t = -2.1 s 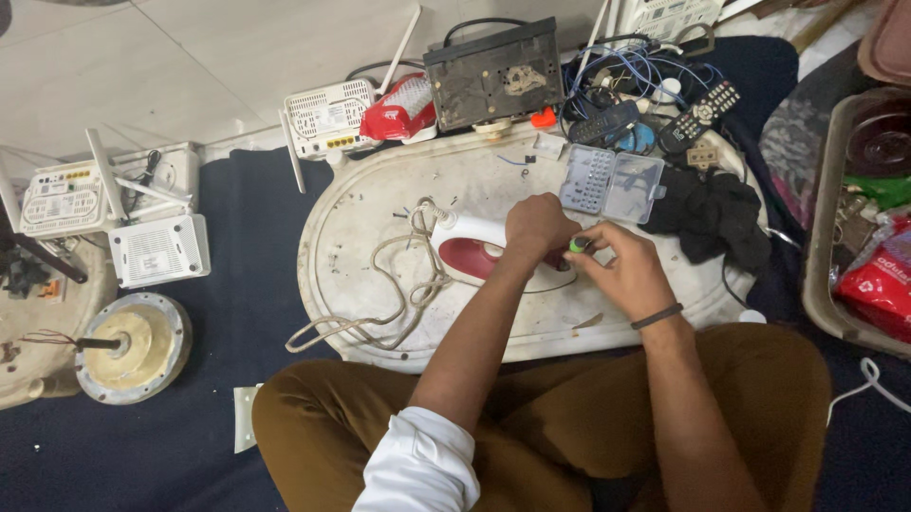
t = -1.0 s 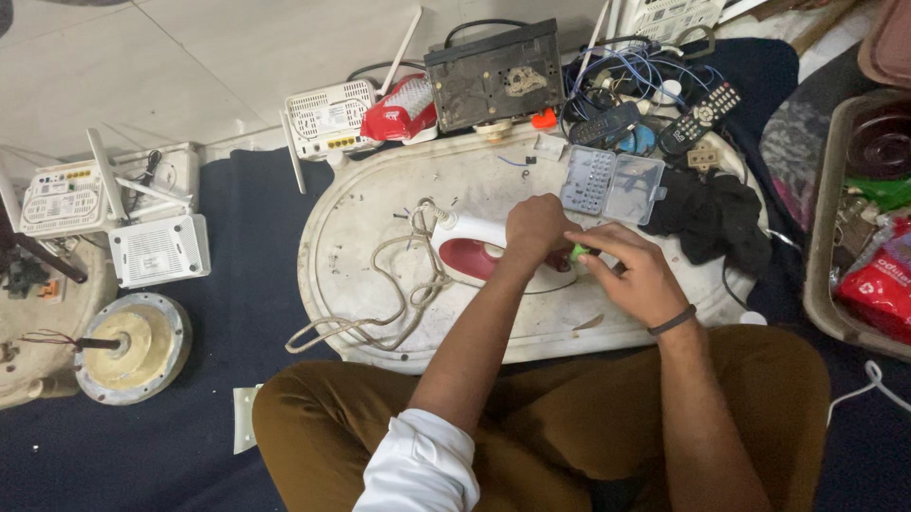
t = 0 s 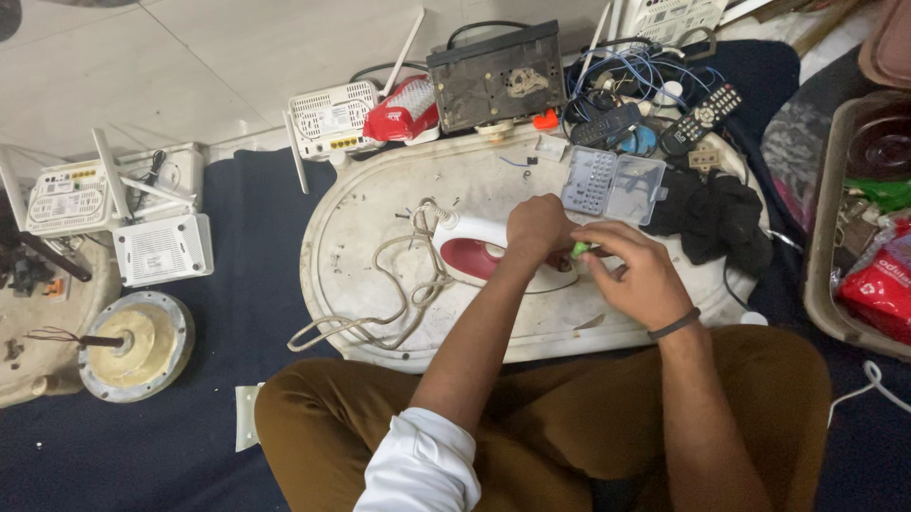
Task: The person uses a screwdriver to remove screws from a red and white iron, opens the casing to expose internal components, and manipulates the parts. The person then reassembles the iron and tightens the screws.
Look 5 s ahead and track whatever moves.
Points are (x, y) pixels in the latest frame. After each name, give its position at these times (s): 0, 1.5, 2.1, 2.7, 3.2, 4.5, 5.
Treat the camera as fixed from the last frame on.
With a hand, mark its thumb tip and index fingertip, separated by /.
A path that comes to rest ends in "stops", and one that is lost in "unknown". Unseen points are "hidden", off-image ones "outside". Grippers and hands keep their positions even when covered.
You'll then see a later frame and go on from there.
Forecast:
right hand: (583, 258)/(574, 232) (576, 261)/(582, 241) (568, 261)/(572, 224) (568, 267)/(564, 230) (568, 253)/(586, 243) (574, 247)/(597, 232) (588, 256)/(580, 227)

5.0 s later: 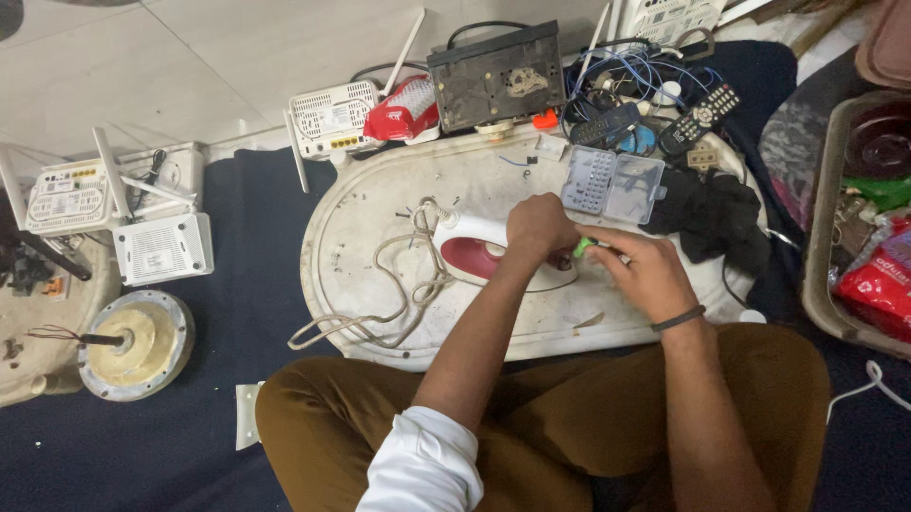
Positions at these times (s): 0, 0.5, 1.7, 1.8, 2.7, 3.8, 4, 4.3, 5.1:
right hand: (589, 255)/(582, 226) (572, 251)/(596, 233) (564, 258)/(595, 249) (564, 264)/(586, 241) (562, 263)/(576, 244) (570, 263)/(575, 241) (566, 256)/(587, 244) (564, 254)/(590, 240) (584, 259)/(584, 256)

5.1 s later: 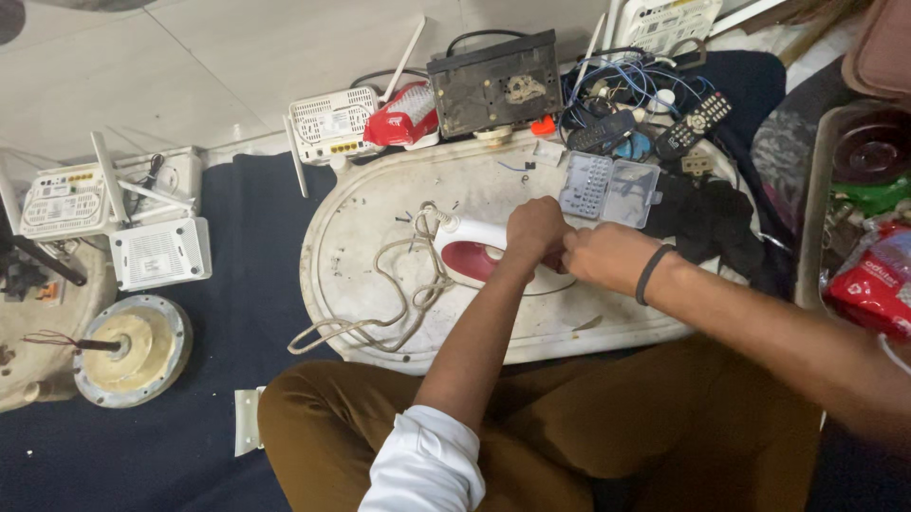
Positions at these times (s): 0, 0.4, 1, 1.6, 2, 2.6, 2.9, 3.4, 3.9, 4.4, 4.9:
right hand: (584, 262)/(584, 258) (568, 266)/(573, 266) (568, 267)/(579, 256) (578, 267)/(577, 262) (546, 266)/(571, 258) (580, 268)/(583, 267) (575, 267)/(577, 264) (569, 273)/(579, 261) (576, 271)/(580, 268) (560, 267)/(568, 265) (581, 259)/(585, 258)

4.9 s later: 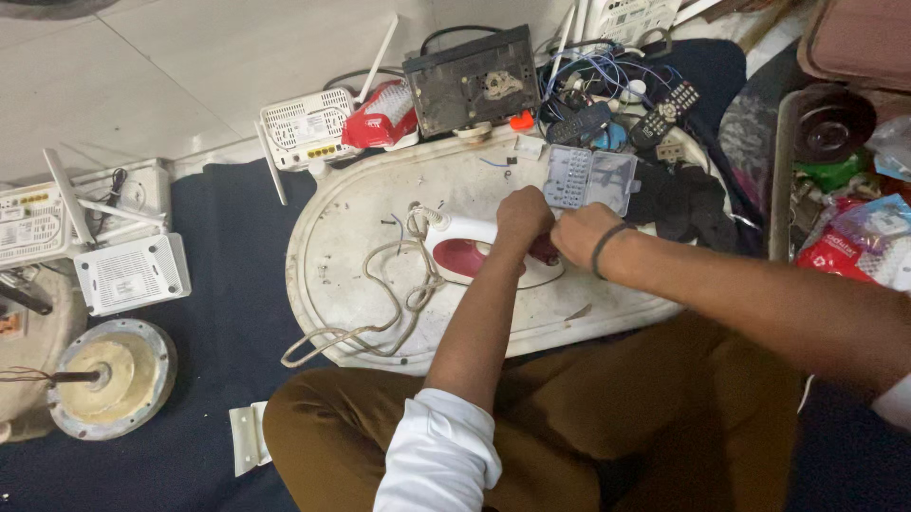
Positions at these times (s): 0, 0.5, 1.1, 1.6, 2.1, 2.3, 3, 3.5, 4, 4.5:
green-handled screwdriver: hidden hidden hidden hidden hidden hidden hidden hidden (565, 235) (611, 237)
red and white iron: (490, 250) (489, 251) (489, 251) (489, 254) (488, 255) (489, 253) (487, 249) (487, 250) (486, 252) (513, 250)
left hand: (543, 212)/(538, 211) (547, 221)/(541, 217) (555, 205)/(543, 208) (548, 210)/(541, 214) (548, 205)/(541, 209) (546, 209)/(541, 211) (541, 210)/(537, 211) (542, 209)/(536, 210) (547, 216)/(546, 212) (560, 271)/(545, 244)
right hand: (571, 244)/(575, 243) (575, 252)/(572, 245) (550, 256)/(566, 243) (573, 254)/(577, 254) (560, 257)/(560, 255) (551, 255)/(568, 247) (577, 253)/(580, 251) (544, 251)/(567, 240) (589, 234)/(589, 234) (605, 248)/(599, 248)

